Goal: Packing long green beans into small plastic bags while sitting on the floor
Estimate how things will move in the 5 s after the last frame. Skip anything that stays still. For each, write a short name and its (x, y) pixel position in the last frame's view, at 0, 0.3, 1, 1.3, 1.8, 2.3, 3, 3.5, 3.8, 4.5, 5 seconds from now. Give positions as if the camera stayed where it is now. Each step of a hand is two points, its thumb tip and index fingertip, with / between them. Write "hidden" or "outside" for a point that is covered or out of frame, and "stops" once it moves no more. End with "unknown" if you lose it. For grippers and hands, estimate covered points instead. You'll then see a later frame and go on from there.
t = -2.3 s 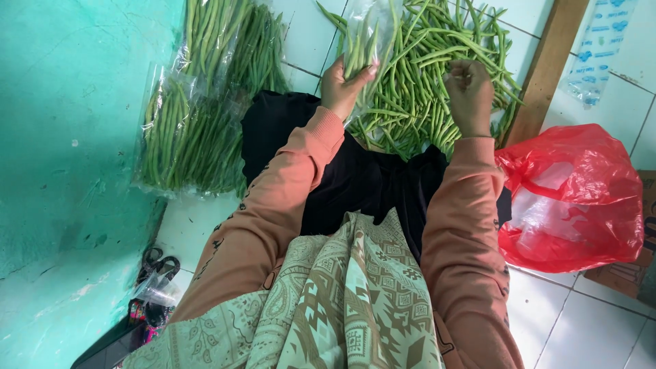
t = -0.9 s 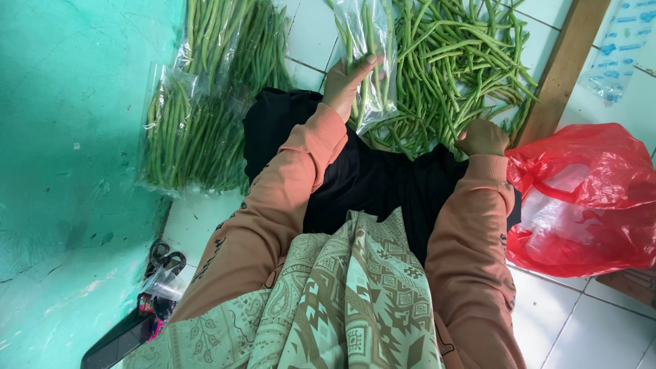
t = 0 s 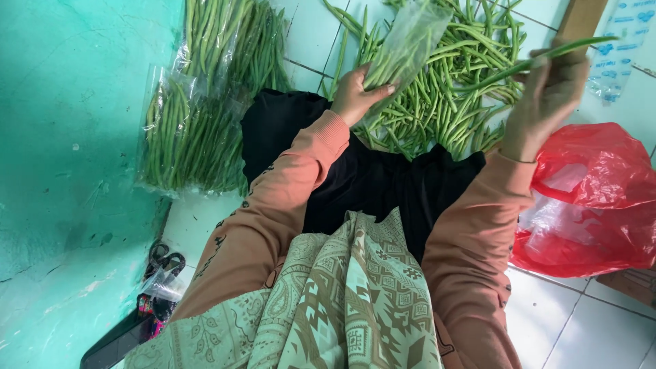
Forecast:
clear plastic bag filled with green beans: (404, 51) (422, 72) (418, 75) (420, 75) (415, 75) (409, 76) (426, 183) (483, 239) stops
long green bean: (535, 63) (576, 49) (474, 65) (462, 73) (433, 72) hidden hidden hidden hidden hidden hidden
left hand: (394, 89)/(391, 73) (401, 98)/(399, 82) (400, 100)/(398, 83) (400, 100)/(399, 82) (399, 100)/(398, 81) (400, 102)/(398, 87) (441, 163)/(437, 146) (522, 188)/(522, 184) (526, 205)/(492, 192) (522, 205)/(508, 197) (524, 219)/(507, 196)
right hand: (548, 58)/(556, 45) (624, 50)/(635, 32) (470, 66)/(474, 57) (480, 60)/(474, 59) (437, 68)/(443, 63) (451, 105)/(471, 83) (413, 217)/(416, 200) (464, 266)/(464, 261) (476, 266)/(469, 258) (476, 260)/(475, 268) (473, 260)/(473, 269)

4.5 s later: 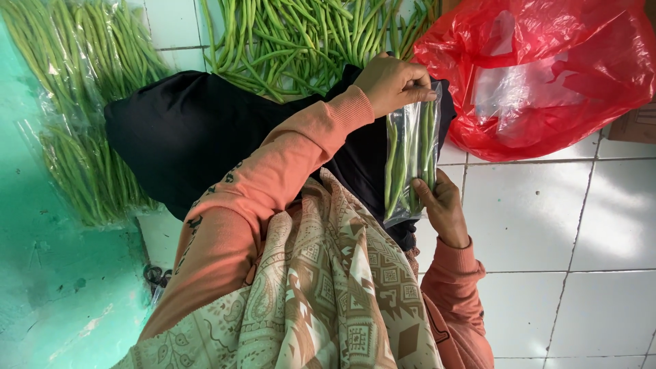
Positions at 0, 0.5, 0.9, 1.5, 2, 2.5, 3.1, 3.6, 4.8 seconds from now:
clear plastic bag filled with green beans: (412, 156) (409, 158) (410, 155) (406, 149) (409, 153) (426, 126) (409, 134) (405, 139) (399, 142)
left hand: (437, 99)/(423, 96) (436, 116)/(418, 96) (443, 91)/(434, 97) (424, 200)/(448, 171) (419, 96)/(436, 76) (396, 153)/(388, 110) (402, 150)/(410, 129) (419, 170)/(409, 113) (408, 151)/(407, 119)
right hand: (416, 180)/(421, 188) (413, 181)/(419, 190) (410, 180)/(415, 185) (417, 174)/(414, 177) (420, 173)/(416, 175) (428, 175)/(443, 168) (412, 172)/(433, 152) (396, 178)/(420, 158) (394, 175)/(413, 160)

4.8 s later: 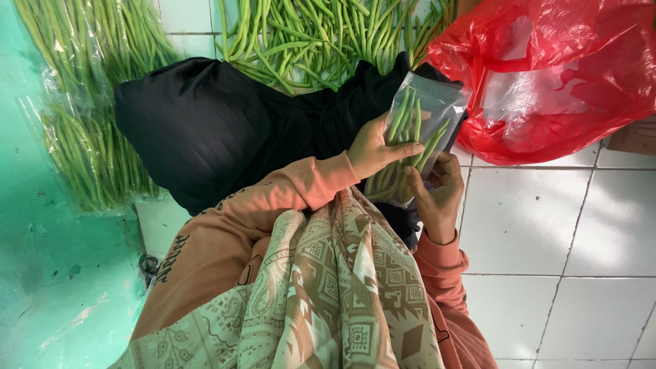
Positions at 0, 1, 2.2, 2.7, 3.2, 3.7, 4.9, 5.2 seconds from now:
clear plastic bag filled with green beans: (415, 138) (419, 135) (415, 131) (419, 14) outside outside (314, 50) (167, 77)
left hand: (426, 148)/(426, 116) (427, 113)/(427, 70) (411, 197)/(426, 149) (391, 58)/(398, 50) (325, 41)/outside (311, 59)/(303, 61) (277, 127)/(274, 93) (155, 160)/(140, 140)
right hand: (408, 171)/(427, 158) (422, 152)/(447, 141) (437, 86)/(445, 83) outside outside outside outside (170, 22)/(178, 12)

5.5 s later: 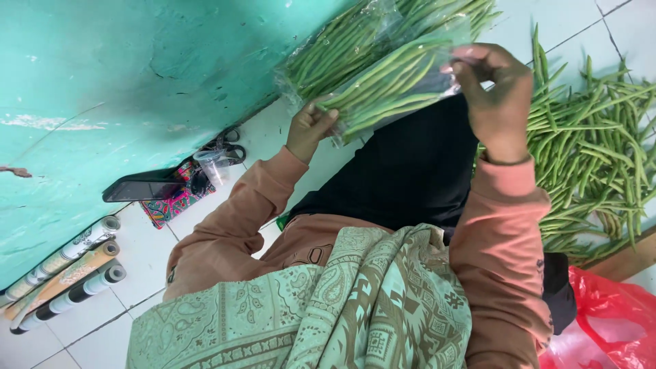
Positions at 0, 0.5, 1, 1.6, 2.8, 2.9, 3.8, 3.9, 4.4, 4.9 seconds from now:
clear plastic bag filled with green beans: (392, 82) (368, 90) stops
small clear plastic bag: hidden hidden hidden hidden (589, 358) (577, 351) (574, 315) (574, 316) (554, 302) (582, 220)
left hand: (332, 114)/(333, 95) (330, 127)/(314, 115) (447, 176)/(463, 144) (535, 267)/(562, 257) (584, 356)/(605, 336) (566, 339)/(596, 340) (591, 324)/(619, 319) (591, 327)/(622, 321) (580, 307)/(614, 302) (585, 212)/(597, 179)
right hand: (453, 64)/(456, 52) (452, 94)/(457, 76) (510, 203)/(519, 191) (577, 297)/(597, 301) (552, 338)/(564, 340) (554, 338)/(561, 340) outside outside/(646, 360) (647, 363)/(633, 356) (532, 277)/(532, 278)

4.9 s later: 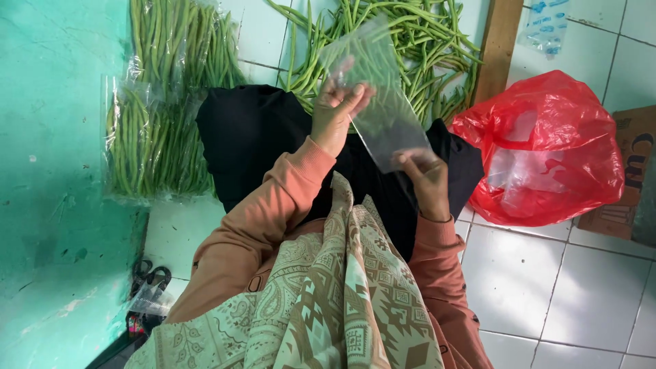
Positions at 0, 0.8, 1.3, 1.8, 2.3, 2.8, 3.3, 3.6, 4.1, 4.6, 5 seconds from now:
small clear plastic bag: (376, 94) (363, 72) outside outside (341, 19) (348, 28) (349, 13) outside outside (340, 1) (346, 10)
long green bean: hidden hidden hidden (397, 13) outside (390, 9) (360, 19) hidden hidden hidden hidden
left hand: (363, 90)/(351, 62) (364, 55)/(364, 55) outside outside (332, 20)/(332, 13) (341, 31)/(341, 21) (329, 14)/(331, 7) outside outside (325, 8)/outside (331, 14)/(330, 5)
right hand: (400, 159)/(402, 159) (398, 55)/(401, 49) (364, 14)/(379, 5) (423, 9)/(423, 5) (501, 3)/outside (429, 7)/(431, 5) (387, 11)/(391, 7) (362, 53)/(364, 41) (392, 42)/(394, 38) outside outside

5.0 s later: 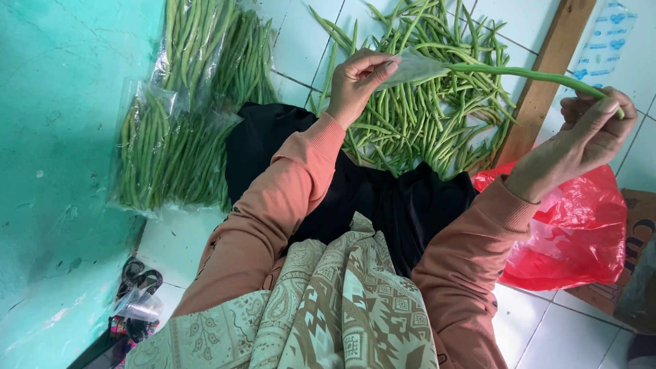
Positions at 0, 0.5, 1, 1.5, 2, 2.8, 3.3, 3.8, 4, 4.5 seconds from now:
small clear plastic bag: (410, 70) (411, 74) (398, 43) (395, 36) (402, 54) (404, 53) (400, 52) (399, 46) (401, 46) (399, 57)
long green bean: (533, 74) (436, 70) hidden hidden hidden hidden hidden hidden hidden hidden
long green bean: hidden hidden hidden hidden (541, 58) (421, 55) (428, 39) (436, 33) (435, 34) (436, 43)
left hand: (392, 70)/(394, 60) (396, 74)/(398, 65) (379, 52)/(379, 41) (374, 47)/(374, 36) (384, 57)/(385, 46) (385, 61)/(385, 50) (382, 57)/(382, 46) (382, 56)/(382, 45) (382, 55)/(382, 45) (382, 62)/(382, 51)
right hand: (611, 105)/(600, 97) (476, 66)/(473, 64) (406, 68)/(409, 60) (394, 60)/(399, 64) (560, 76)/(558, 72) (420, 61)/(420, 54) (481, 51)/(489, 43) (429, 80)/(427, 77) (470, 68)/(476, 54) (454, 117)/(456, 111)

